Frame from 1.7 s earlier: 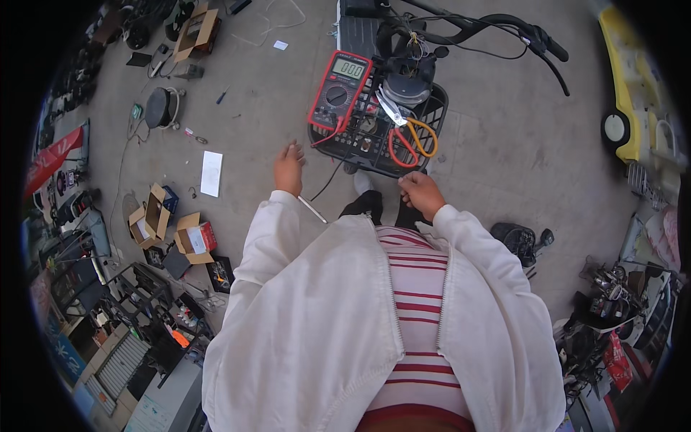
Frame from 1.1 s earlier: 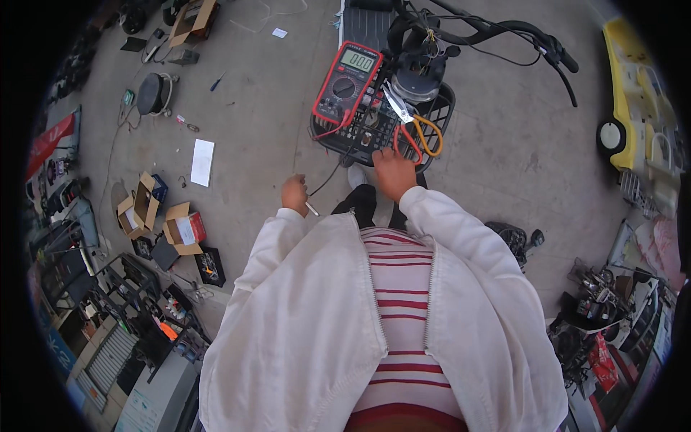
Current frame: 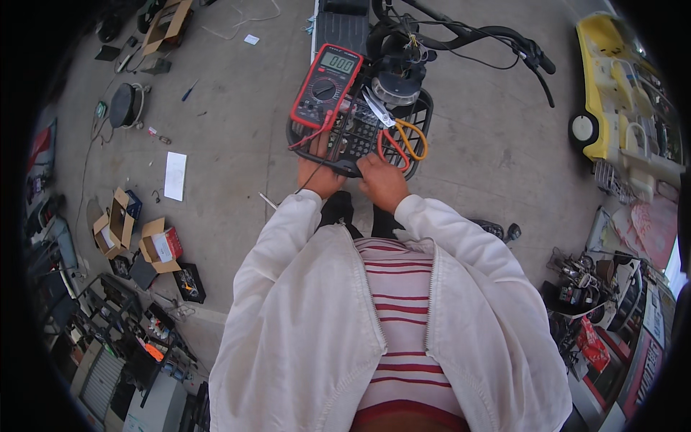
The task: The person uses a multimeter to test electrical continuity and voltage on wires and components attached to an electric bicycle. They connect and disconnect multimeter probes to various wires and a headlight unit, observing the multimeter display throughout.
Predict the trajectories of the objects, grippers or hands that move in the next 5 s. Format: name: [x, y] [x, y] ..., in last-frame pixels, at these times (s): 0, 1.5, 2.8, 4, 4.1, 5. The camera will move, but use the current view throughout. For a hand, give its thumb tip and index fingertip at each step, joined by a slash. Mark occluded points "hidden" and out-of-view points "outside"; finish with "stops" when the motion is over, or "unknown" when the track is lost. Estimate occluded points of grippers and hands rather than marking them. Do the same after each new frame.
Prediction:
copper coil component with white ceramic top and wires: hidden [309, 156] [422, 165] [458, 155] [461, 153] [430, 148]
left hand: [347, 165]/[342, 142] [251, 230]/[266, 228] [400, 131]/[421, 141] [442, 121]/[443, 126] [446, 119]/[446, 127] [410, 118]/[415, 122]
right hand: [365, 181]/[364, 167] [365, 181]/[366, 167] [435, 147]/[421, 134] [463, 131]/[450, 134] [465, 131]/[452, 132] [425, 139]/[419, 139]

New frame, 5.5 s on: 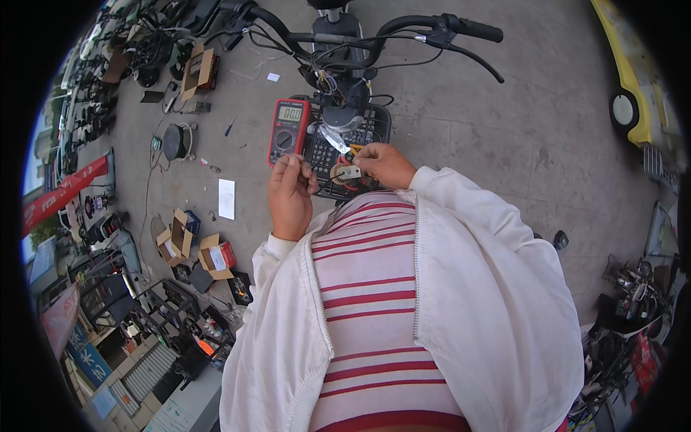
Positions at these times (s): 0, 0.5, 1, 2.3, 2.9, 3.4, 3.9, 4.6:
left hand: [292, 159]/[301, 160] [257, 162]/[264, 159] [253, 172]/[281, 161] [331, 222]/[324, 227] [303, 205]/[311, 210] [282, 213]/[293, 209] [257, 190]/[267, 186] [206, 174]/[213, 168]
right hand: [355, 161]/[357, 163] [357, 158]/[359, 164] [347, 175]/[339, 157] [351, 183]/[351, 177] [348, 187]/[344, 183] [319, 190]/[317, 184] [303, 191]/[301, 186] [289, 187]/[287, 187]

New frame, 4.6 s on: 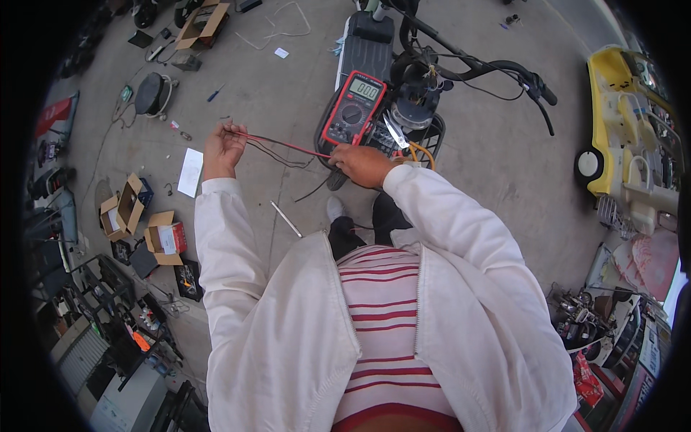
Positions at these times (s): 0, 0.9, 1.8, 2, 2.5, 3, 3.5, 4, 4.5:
red-tipped multimeter probe with red lead: hidden [64, 263] [256, 205] [260, 250] [304, 270] [314, 222] [343, 157] [341, 164] [343, 164]
black-tipped multimeter probe with black lead: hidden [61, 261] [245, 209] [249, 256] [282, 236] [292, 202] [281, 160] [291, 166] [290, 178]
black power cable with thin wire ends: [364, 226] [364, 226] [364, 226] [364, 226] [364, 226] [364, 226] [312, 170] [323, 173] [328, 163]
left hand: [219, 124]/[231, 120] [49, 260]/[49, 247] [297, 279]/[299, 263] [242, 261]/[252, 231] [295, 227]/[298, 227] [304, 193]/[312, 196] [301, 148]/[306, 148] [315, 161]/[317, 158] [286, 157]/[301, 158]
right hand: [342, 165]/[335, 165] [341, 170]/[340, 167] [262, 232]/[258, 241] [270, 267]/[273, 276] [303, 279]/[303, 280] [318, 214]/[295, 214] [337, 142]/[324, 135] [333, 161]/[330, 158] [337, 154]/[332, 152]

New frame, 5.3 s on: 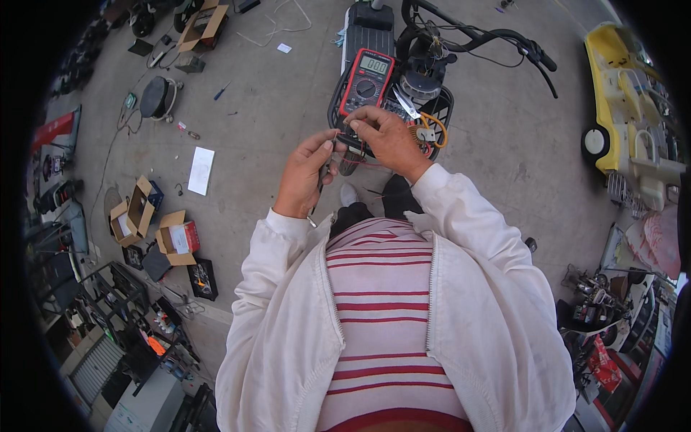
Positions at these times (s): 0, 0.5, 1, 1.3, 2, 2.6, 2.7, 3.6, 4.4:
red-tipped multimeter probe with red lead: [356, 131] [355, 128] [354, 133] [353, 138] [356, 149] [354, 154] [354, 154] [348, 161] [345, 167]
black-tipped multimeter probe with black lead: [323, 171] [323, 168] [322, 167] [323, 168] [324, 176] [322, 178] [321, 179] [319, 186] [316, 192]
black power cable with thin wire ends: [343, 130] [342, 130] [341, 137] [341, 140] [343, 151] [343, 154] [342, 155] [336, 162] [333, 167]
left hand: [329, 142]/[337, 133] [328, 142]/[336, 133] [324, 146]/[332, 139] [326, 149]/[331, 141] [328, 157]/[333, 150] [328, 163]/[333, 154] [327, 163]/[332, 155] [323, 171]/[328, 163] [320, 176]/[326, 168]
right hand: [355, 124]/[351, 123] [353, 124]/[350, 122] [349, 129]/[347, 129] [350, 133]/[348, 132] [352, 145]/[349, 143] [351, 152]/[349, 149] [351, 153]/[349, 150] [344, 163]/[344, 160] [340, 171]/[340, 167]

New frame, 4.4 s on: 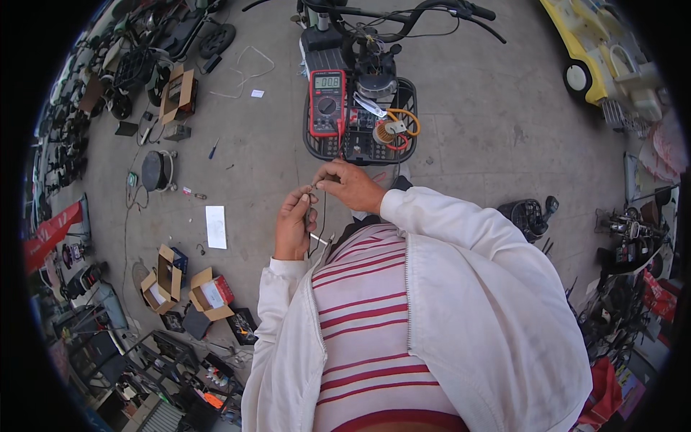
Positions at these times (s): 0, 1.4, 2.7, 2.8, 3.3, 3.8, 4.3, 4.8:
red-tipped multimeter probe with red lead: [325, 181] [324, 182] [325, 181] [324, 183] [336, 170] [317, 214] [281, 241] [289, 241]
black-tipped multimeter probe with black lead: [308, 212] [307, 210] [308, 213] [306, 213] [292, 235] [308, 226] [291, 256] hidden
black power cable with thin wire ends: [316, 185] [314, 186] [316, 185] [315, 186] [341, 185] [365, 184] [387, 184] [374, 177]
left hand: [306, 196]/[310, 188] [306, 196]/[309, 188] [307, 198]/[310, 190] [304, 198]/[307, 190] [279, 219]/[281, 213] [314, 224]/[311, 219] [289, 242]/[291, 245] [294, 245]/[292, 247]
right hand: [321, 186]/[321, 183] [319, 186]/[319, 182] [321, 186]/[318, 183] [321, 183]/[316, 179] [333, 170]/[328, 165] [324, 204]/[324, 201] [392, 187]/[384, 179] [381, 186]/[382, 182]

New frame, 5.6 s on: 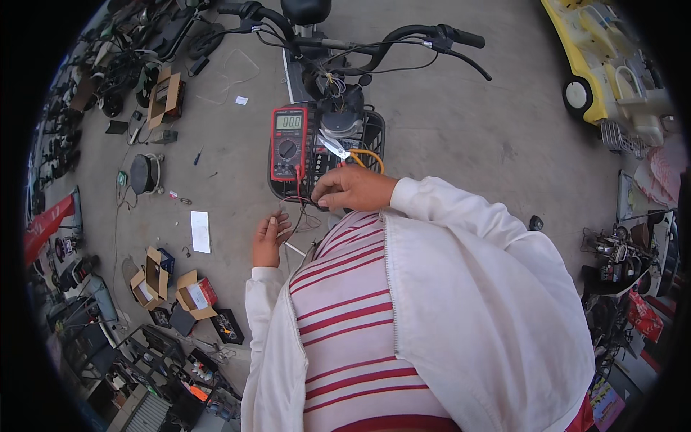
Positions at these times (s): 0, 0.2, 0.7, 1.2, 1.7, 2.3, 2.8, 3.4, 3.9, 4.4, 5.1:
black headlight unit with clear lens: [341, 117] [341, 117] [341, 117] [346, 142] [325, 142] [318, 139] [331, 138] stops
black power cable with thin wire ends: [313, 202] [294, 234] hidden hidden hidden hidden hidden hidden hidden hidden hidden
left hand: [272, 220]/[278, 213] [306, 224]/[313, 219] [308, 264]/[317, 261] [329, 151]/[312, 154] [347, 143]/[295, 138] [348, 141]/[289, 131] [360, 145]/[304, 130] [362, 148]/[308, 137] [348, 144]/[305, 136] [313, 142]/[317, 129] [314, 143]/[317, 130]
right hand: [325, 204]/[323, 199] [356, 136]/[356, 128] [356, 85]/[352, 86] [378, 96]/[374, 106] [370, 117]/[365, 126] [333, 102]/[335, 104] [340, 101]/[338, 104] [342, 102]/[340, 107] [347, 115]/[339, 116] [348, 113]/[343, 115] [347, 110]/[344, 114]

